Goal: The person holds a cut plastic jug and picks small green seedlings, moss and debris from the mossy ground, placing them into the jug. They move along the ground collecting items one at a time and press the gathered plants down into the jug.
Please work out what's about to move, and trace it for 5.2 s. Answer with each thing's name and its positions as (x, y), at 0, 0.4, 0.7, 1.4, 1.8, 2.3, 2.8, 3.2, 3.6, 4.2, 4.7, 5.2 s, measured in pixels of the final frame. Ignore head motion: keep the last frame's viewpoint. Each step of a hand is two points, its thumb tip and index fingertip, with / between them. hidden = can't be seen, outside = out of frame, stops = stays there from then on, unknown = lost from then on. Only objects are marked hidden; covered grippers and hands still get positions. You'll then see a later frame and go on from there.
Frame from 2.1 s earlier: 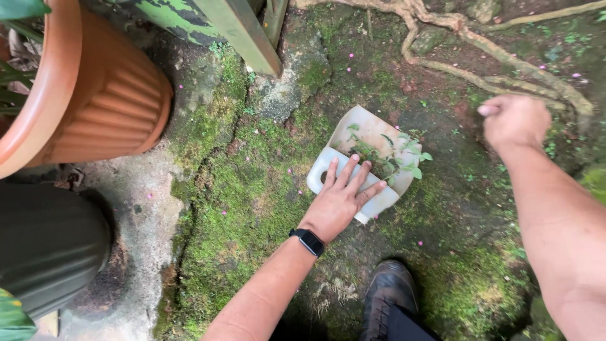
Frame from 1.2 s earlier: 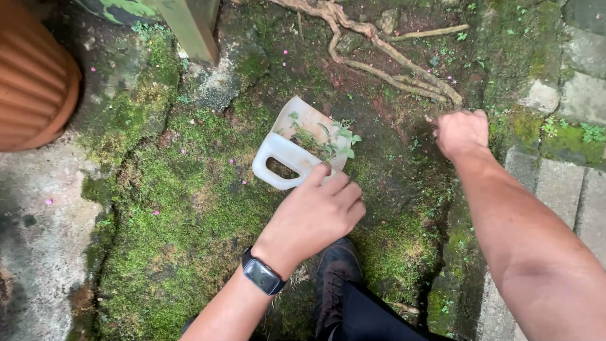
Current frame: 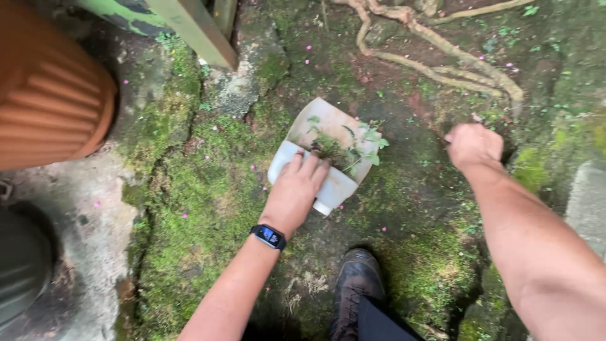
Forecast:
cut white plastic jug: (322, 156) (324, 158) (327, 158) (328, 159) (326, 156) (328, 160) (326, 164) (327, 163) (329, 163) (327, 167) (364, 169) (446, 154)
clump of gathered weeds and moss: (335, 149) (339, 153) (344, 153) (342, 154) (338, 151) (344, 155) (340, 160) (341, 159) (343, 161) (339, 163) (382, 162) (440, 152)
left hand: (313, 185)/(327, 161) (340, 185)/(342, 163) (355, 193)/(340, 164) (359, 195)/(341, 161) (357, 192)/(338, 161) (353, 183)/(335, 170) (348, 187)/(332, 177) (349, 185)/(334, 176) (352, 187)/(336, 178) (353, 193)/(339, 176) (377, 213)/(365, 188) (436, 223)/(427, 201)
right hand: (450, 142)/(451, 140) (351, 139)/(349, 134) (424, 117)/(419, 115) (398, 99)/(394, 99) (391, 99)/(382, 95) (381, 120)/(379, 107) (390, 126)/(385, 122) (374, 119)/(359, 117) (367, 118)/(360, 117) (348, 158)/(339, 149) (438, 162)/(439, 147) outside

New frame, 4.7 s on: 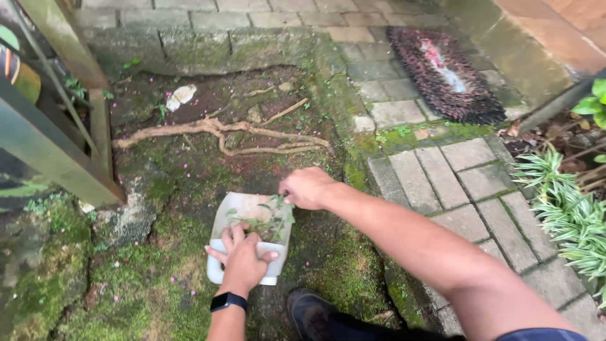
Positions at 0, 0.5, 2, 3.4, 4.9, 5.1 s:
cut white plastic jug: (251, 237) (290, 195) (382, 199) (317, 197) (227, 176) (221, 169)
clump of gathered weeds and moss: (262, 227) (291, 195) (392, 200) (323, 196) (233, 171) (228, 164)
left hand: (275, 259)/(258, 248) (304, 236)/(292, 226) (388, 237)/(381, 216) (334, 237)/(313, 217) (217, 186)/(217, 181) (214, 181)/(211, 175)
right hand: (286, 203)/(283, 196) (397, 158)/(397, 156) (395, 153)/(406, 154) (375, 215)/(371, 205) (322, 169)/(323, 163) (305, 151)/(304, 148)

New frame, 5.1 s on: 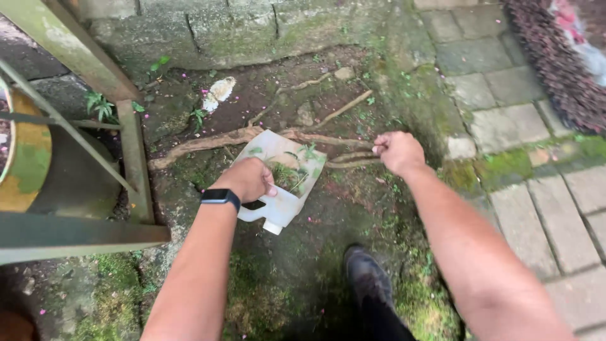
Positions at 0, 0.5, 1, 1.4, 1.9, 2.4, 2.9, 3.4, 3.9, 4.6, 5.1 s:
cut white plastic jug: (278, 180) (234, 147) (245, 137) (246, 132) (243, 132) (242, 131) (245, 124) (246, 128) stops
clump of gathered weeds and moss: (287, 173) (242, 138) (250, 131) (250, 121) (245, 123) (247, 122) (250, 118) stops
small pale green seedling: (370, 100) (370, 100) (370, 100) (370, 100) (370, 100) (370, 100) (363, 106) (357, 111) (351, 115) hidden hidden
left hand: (271, 195)/(267, 187) (247, 158)/(244, 161) (246, 156)/(253, 153) (253, 142)/(264, 137) (255, 140)/(262, 137) (254, 138)/(260, 136) (257, 144)/(263, 136) (258, 138)/(265, 135) (256, 134)/(263, 132) stops
right hand: (377, 151)/(375, 145) (341, 150)/(348, 139) (350, 133)/(347, 132) (345, 129)/(345, 120) (338, 137)/(333, 133) (349, 122)/(345, 126) (350, 112)/(349, 119) (346, 117)/(343, 118) (347, 115)/(348, 118) (342, 109)/(340, 108) (277, 93)/(277, 85)

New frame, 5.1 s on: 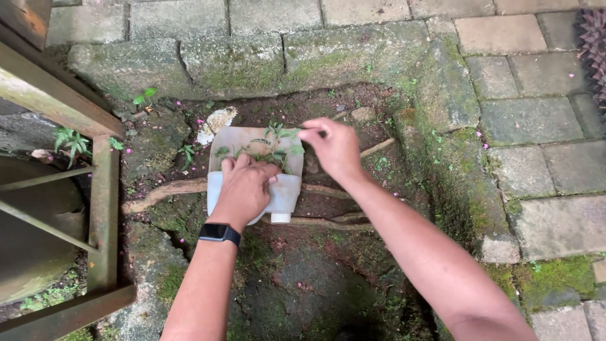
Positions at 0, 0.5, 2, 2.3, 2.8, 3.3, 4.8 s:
cut white plastic jug: (256, 174) (261, 174) (249, 178) (249, 170) (284, 199) (292, 164) (289, 167)
clump of gathered weeds and moss: (265, 158) (264, 162) (253, 165) (251, 164) (281, 190) (277, 165) (285, 156)
left hand: (266, 180)/(278, 177) (268, 189)/(279, 186) (262, 193)/(270, 191) (255, 197)/(266, 195) (305, 221)/(309, 220) (317, 199)/(320, 202) (254, 128)/(253, 129)
right hand: (301, 133)/(303, 122) (397, 129)/(400, 129) (387, 122)/(389, 121) (305, 123)/(294, 123) (313, 198)/(302, 181) (349, 192)/(339, 181) (319, 171)/(313, 167)

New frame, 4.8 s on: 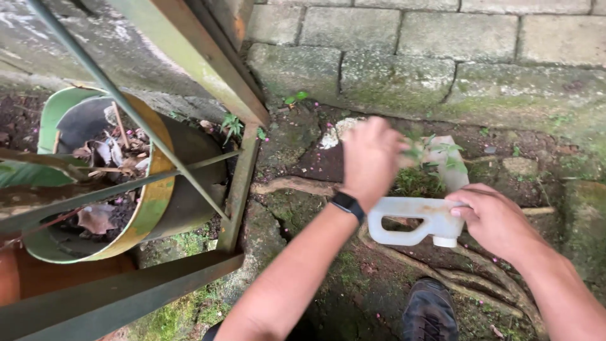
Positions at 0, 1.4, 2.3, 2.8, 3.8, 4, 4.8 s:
bright green broad-leaf seedling: (296, 98) (369, 133) hidden hidden hidden hidden hidden
left hand: (400, 147)/(399, 147) (356, 120)/(361, 126) (345, 119)/(343, 119) (282, 137)/(295, 139) (277, 136)/(281, 138) (270, 122)/(278, 126) (399, 217)/(375, 184)

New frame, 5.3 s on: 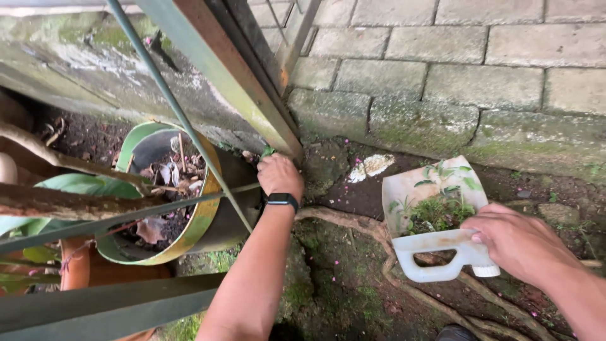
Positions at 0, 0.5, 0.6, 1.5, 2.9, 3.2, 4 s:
fern-like green weed: (268, 152) (294, 159) (300, 161) (358, 178) hidden hidden hidden
left hand: (288, 166)/(276, 161) (269, 159)/(251, 151) (270, 158)/(261, 157) (345, 186)/(346, 184) (274, 155)/(264, 158) (273, 159)/(265, 161) (349, 191)/(356, 187)
right hand: (483, 238)/(464, 231) (485, 246)/(471, 235) (483, 243)/(465, 236) (486, 241)/(470, 236) (493, 251)/(467, 235) (498, 251)/(466, 234) (482, 246)/(462, 234)

